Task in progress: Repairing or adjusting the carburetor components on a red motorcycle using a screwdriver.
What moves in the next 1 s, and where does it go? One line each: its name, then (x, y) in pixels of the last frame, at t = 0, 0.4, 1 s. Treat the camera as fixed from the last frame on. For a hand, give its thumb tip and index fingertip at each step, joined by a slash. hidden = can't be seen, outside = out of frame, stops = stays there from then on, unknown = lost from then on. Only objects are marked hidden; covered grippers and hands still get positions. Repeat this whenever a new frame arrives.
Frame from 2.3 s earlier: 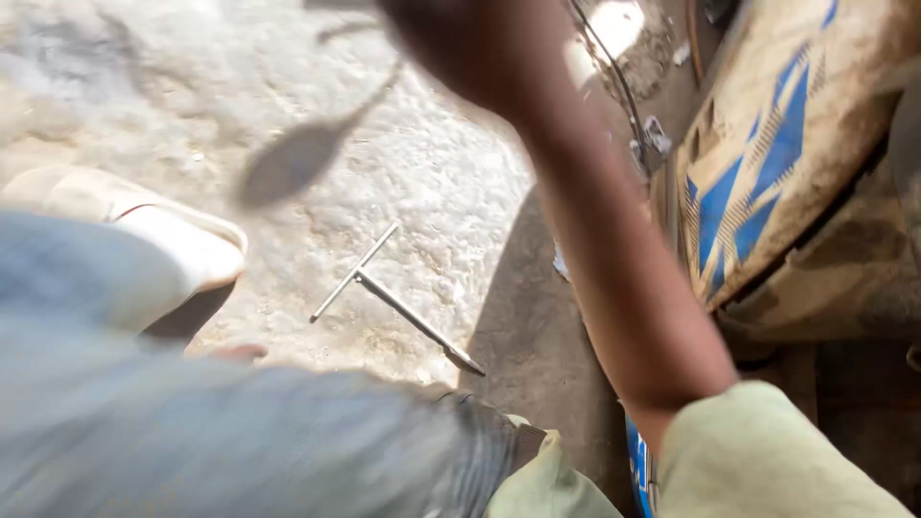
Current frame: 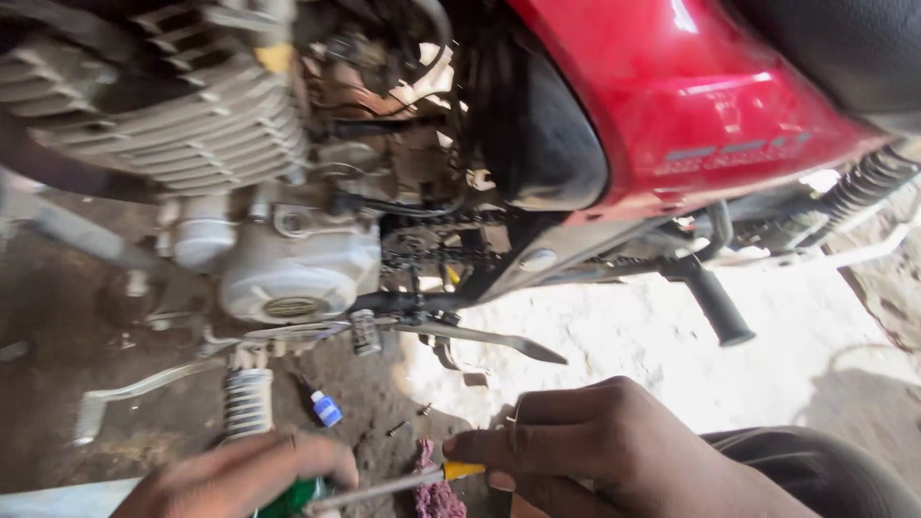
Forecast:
large green-handled screwdriver with yellow sleeve: (458, 469) (510, 486) (604, 448)
left hand: (321, 506)/(337, 472) (325, 497)/(336, 482) (474, 456)/(484, 454)
right hand: (517, 476)/(460, 439) (605, 482)/(550, 440) (671, 470)/(614, 421)

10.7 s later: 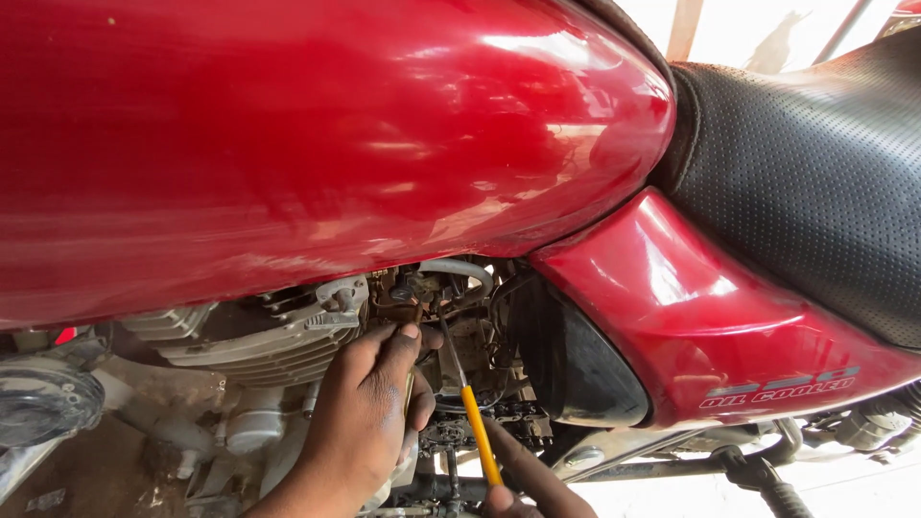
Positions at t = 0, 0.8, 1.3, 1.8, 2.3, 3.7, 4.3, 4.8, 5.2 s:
large green-handled screwdriver with yellow sleeve: (484, 446) (463, 404) (461, 406) (465, 405) (467, 416) (462, 396) (460, 394) (464, 393) (464, 410)
small translucent yellow screwdriver: (412, 360) (404, 328) (405, 330) (410, 323) (414, 331) (415, 312) (415, 313) (411, 331) (397, 325)
left hand: (414, 322)/(442, 353) (412, 319)/(435, 352) (411, 328)/(437, 357) (413, 320)/(439, 352) (418, 329)/(442, 357) (423, 318)/(449, 340) (419, 316)/(447, 328) (436, 316)/(444, 354) (424, 314)/(444, 327)
right hand: (496, 475)/(495, 419) (475, 436)/(462, 406) (459, 448)/(447, 403) (459, 450)/(450, 403) (460, 464)/(450, 404) (466, 425)/(452, 389) (469, 420)/(455, 401) (470, 428)/(466, 406) (479, 473)/(480, 403)

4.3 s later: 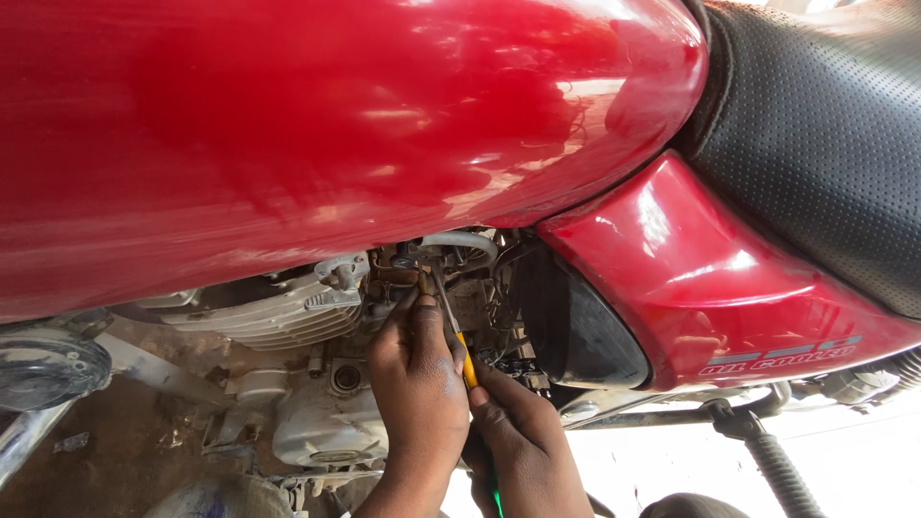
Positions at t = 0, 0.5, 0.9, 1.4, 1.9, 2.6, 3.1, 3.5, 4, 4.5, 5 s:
large green-handled screwdriver with yellow sleeve: (468, 368) (470, 367) (472, 383) (479, 375) (455, 391) (476, 399) (485, 406) (480, 410) (474, 410) (452, 393) (455, 403)
small translucent yellow screwdriver: (424, 294) (420, 310) (407, 305) (408, 307) (406, 304) (402, 300) (404, 306) (412, 305) (409, 319) (417, 320) (407, 325)
left hand: (429, 297)/(456, 308) (445, 297)/(453, 333) (433, 294)/(453, 307) (435, 291)/(455, 303) (403, 290)/(429, 318) (422, 286)/(454, 319) (428, 289)/(459, 325) (427, 297)/(454, 323) (424, 294)/(454, 327) (435, 302)/(457, 333) (431, 305)/(453, 324)
right hand: (477, 394)/(462, 374) (478, 400)/(472, 377) (486, 443)/(486, 376) (494, 438)/(498, 383) unknown

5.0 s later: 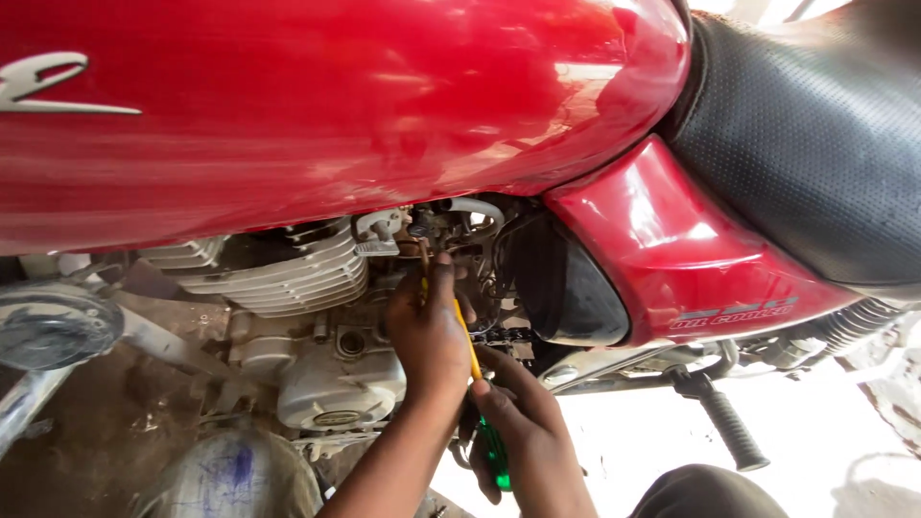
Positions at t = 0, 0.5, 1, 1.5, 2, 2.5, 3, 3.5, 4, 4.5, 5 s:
large green-handled screwdriver with yellow sleeve: (469, 351) (479, 343) (482, 338) (483, 330) (483, 331) (484, 331) (495, 318) (491, 321) (517, 293) (533, 300) (523, 300)
small translucent yellow screwdriver: (424, 279) (446, 278) (461, 286) (464, 283) (467, 279) (463, 277) (468, 269) (434, 277) hidden hidden hidden
left hand: (448, 261)/(467, 280) (467, 265)/(480, 277) (487, 271)/(473, 238) (491, 274)/(478, 238) (496, 266)/(482, 232) (491, 263)/(483, 232) (494, 253)/(492, 226) (454, 251)/(462, 271) (446, 237)/(447, 241) (460, 217)/(449, 224) (477, 229)/(459, 243)
right hand: (483, 377)/(476, 347) (496, 342)/(461, 355) (500, 338)/(465, 353) (496, 330)/(465, 357) (510, 329)/(485, 336) (505, 326)/(478, 337) (505, 314)/(481, 342) (480, 339)/(469, 367) (487, 282)/(479, 246) (490, 299)/(484, 223) (493, 296)/(496, 231)

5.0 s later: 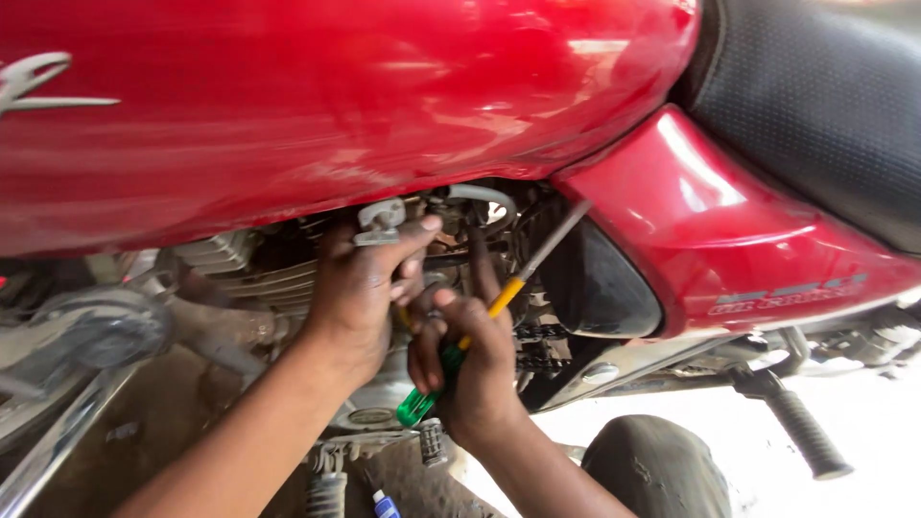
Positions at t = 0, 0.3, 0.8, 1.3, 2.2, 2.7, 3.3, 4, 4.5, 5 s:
large green-handled screwdriver with yellow sleeve: (498, 305) (476, 308) (483, 304) (455, 314) (461, 315) (466, 316) (476, 346) (441, 302) (446, 298) (444, 282)
left hand: (436, 228)/(416, 243) (438, 211)/(415, 203) (426, 203)/(406, 196) (401, 208)/(385, 205) (411, 205)/(396, 203) (447, 214)/(421, 188) (401, 215)/(394, 220) (413, 203)/(397, 206) (415, 201)/(389, 202) (428, 213)/(393, 198)
right hand: (455, 302)/(473, 230) (431, 315)/(466, 224) (432, 313)/(461, 218) (449, 321)/(466, 214) (421, 314)/(463, 216) (424, 315)/(465, 220) (448, 318)/(474, 232) (444, 294)/(463, 207) (439, 257)/(457, 200) (431, 271)/(441, 206)

